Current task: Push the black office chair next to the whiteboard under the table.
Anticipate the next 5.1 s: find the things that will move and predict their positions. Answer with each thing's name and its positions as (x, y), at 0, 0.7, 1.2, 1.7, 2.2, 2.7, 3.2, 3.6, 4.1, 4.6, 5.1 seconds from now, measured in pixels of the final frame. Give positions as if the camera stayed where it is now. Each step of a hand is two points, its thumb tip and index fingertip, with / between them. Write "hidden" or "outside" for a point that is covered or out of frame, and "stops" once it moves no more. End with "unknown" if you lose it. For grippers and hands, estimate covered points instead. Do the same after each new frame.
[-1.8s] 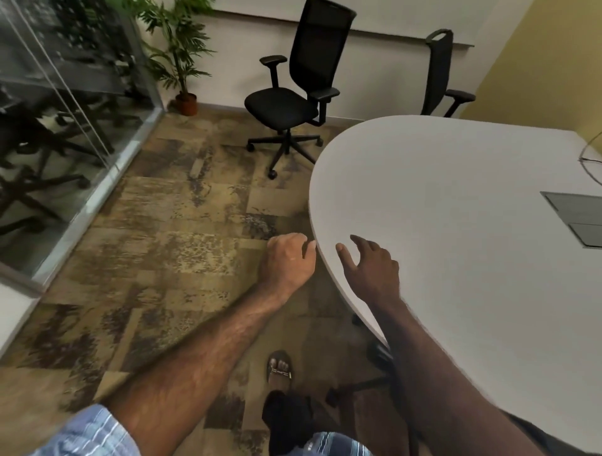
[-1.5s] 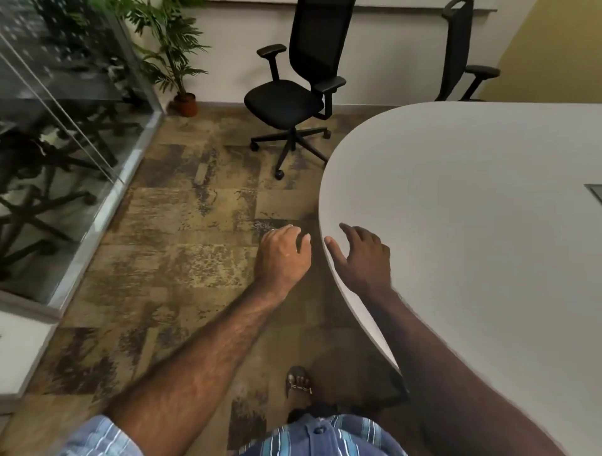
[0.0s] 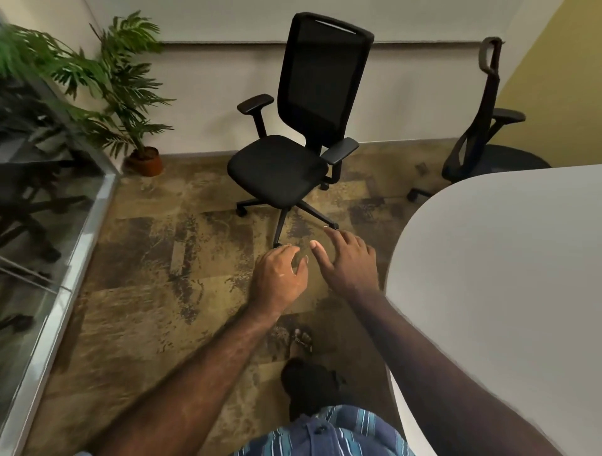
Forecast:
black mesh-back office chair: (483, 141) (483, 141) (483, 141) (483, 141) (483, 141) (483, 141) (483, 141) (483, 141) (500, 130) (500, 128) (492, 134)
left hand: (303, 259)/(295, 247) (311, 158)/(308, 150) (334, 115)/(333, 111) (387, 108)/(386, 108) (438, 96)/(436, 94) (458, 82)/(458, 76) (478, 46)/(480, 41) (498, 39)/(499, 35) (503, 46)/(503, 48) (505, 43)/(496, 53) (501, 48)/(499, 58)
right hand: (313, 241)/(325, 229) (320, 139)/(330, 143) (340, 113)/(351, 121) (395, 114)/(406, 121) (455, 93)/(467, 102) (482, 61)/(492, 71) (491, 36)/(504, 42) (503, 38)/(514, 45) (499, 45)/(508, 53) (498, 45)/(509, 58) (502, 41)/(497, 67)

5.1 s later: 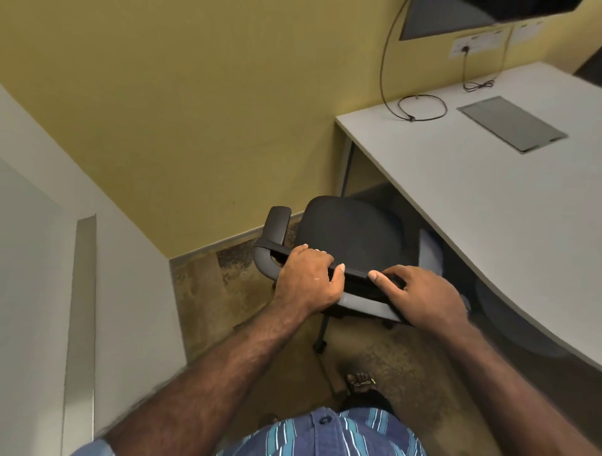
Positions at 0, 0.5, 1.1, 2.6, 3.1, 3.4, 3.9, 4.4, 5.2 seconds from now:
black mesh-back office chair: (350, 263) (358, 254) (354, 245) (341, 213) (345, 191) (354, 176) (368, 159) (366, 150) (357, 142)
left hand: (342, 264)/(329, 264) (349, 237)/(335, 245) (337, 216)/(325, 223) (313, 168)/(303, 180) (330, 141)/(315, 154) (345, 125)/(331, 139) (369, 110)/(358, 122) (371, 105)/(355, 115) (368, 102)/(358, 115)
right hand: (371, 269)/(382, 274) (385, 251)/(395, 260) (366, 234)/(383, 247) (322, 181)/(342, 201) (334, 148)/(353, 170) (347, 130)/(366, 151) (376, 114)/(387, 140) (378, 110)/(391, 137) (381, 124)/(391, 139)

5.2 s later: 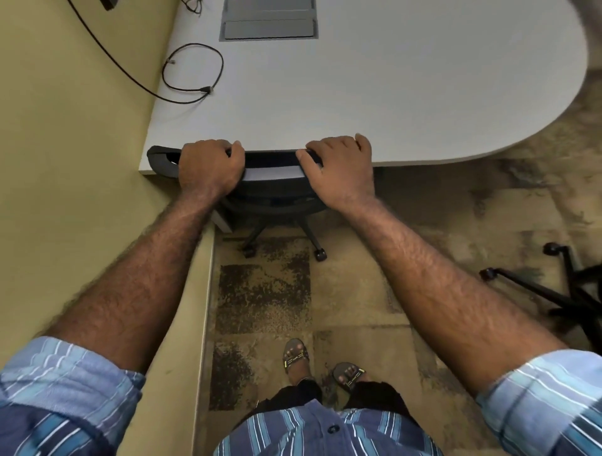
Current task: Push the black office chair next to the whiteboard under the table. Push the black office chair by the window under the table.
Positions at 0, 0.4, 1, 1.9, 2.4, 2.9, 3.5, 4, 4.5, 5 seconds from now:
black mesh-back office chair: (271, 188) (283, 186) outside stops
black mesh-back office chair: (574, 301) (574, 301) (574, 301) (574, 301) (574, 301) (574, 301) outside outside outside outside
left hand: (238, 138)/(229, 160) (258, 146)/(250, 169) (380, 149)/(359, 158) outside outside outside outside outside outside outside
right hand: (302, 149)/(311, 149) (317, 200)/(327, 162) (477, 274)/(488, 246) outside outside outside outside outside outside outside

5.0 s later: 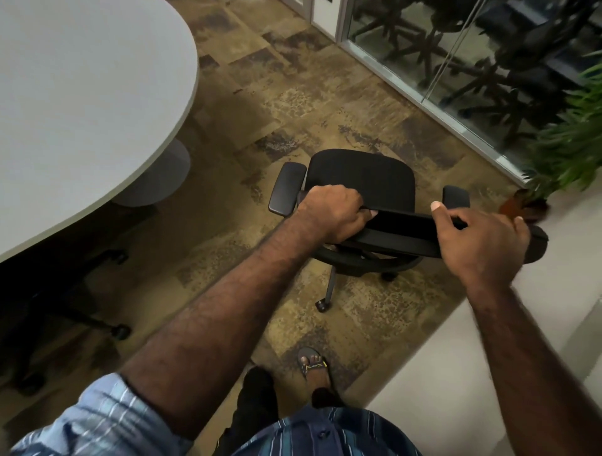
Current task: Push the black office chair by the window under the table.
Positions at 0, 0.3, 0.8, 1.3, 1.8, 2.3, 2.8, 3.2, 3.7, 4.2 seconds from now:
black mesh-back office chair: (376, 221) (361, 223) (313, 214) (252, 215) (214, 223) (198, 226) (181, 229) (162, 222) (137, 213) (136, 213)
left hand: (373, 206)/(351, 206) (347, 212)/(325, 217) (296, 216)/(277, 230) (224, 221)/(211, 244) (156, 214)/(152, 233) (109, 201)/(116, 213) (94, 184)/(92, 193) (71, 153)/(71, 166) (36, 137)/(37, 154) (36, 137)/(34, 153)
right hand: (442, 206)/(451, 225) (416, 207)/(425, 226) (355, 188)/(367, 200) (269, 175)/(286, 185) (193, 174)/(220, 179) (161, 157)/(181, 158) (156, 125)/(176, 134) (126, 98)/(148, 113) (89, 82)/(117, 101) (90, 83)/(116, 100)

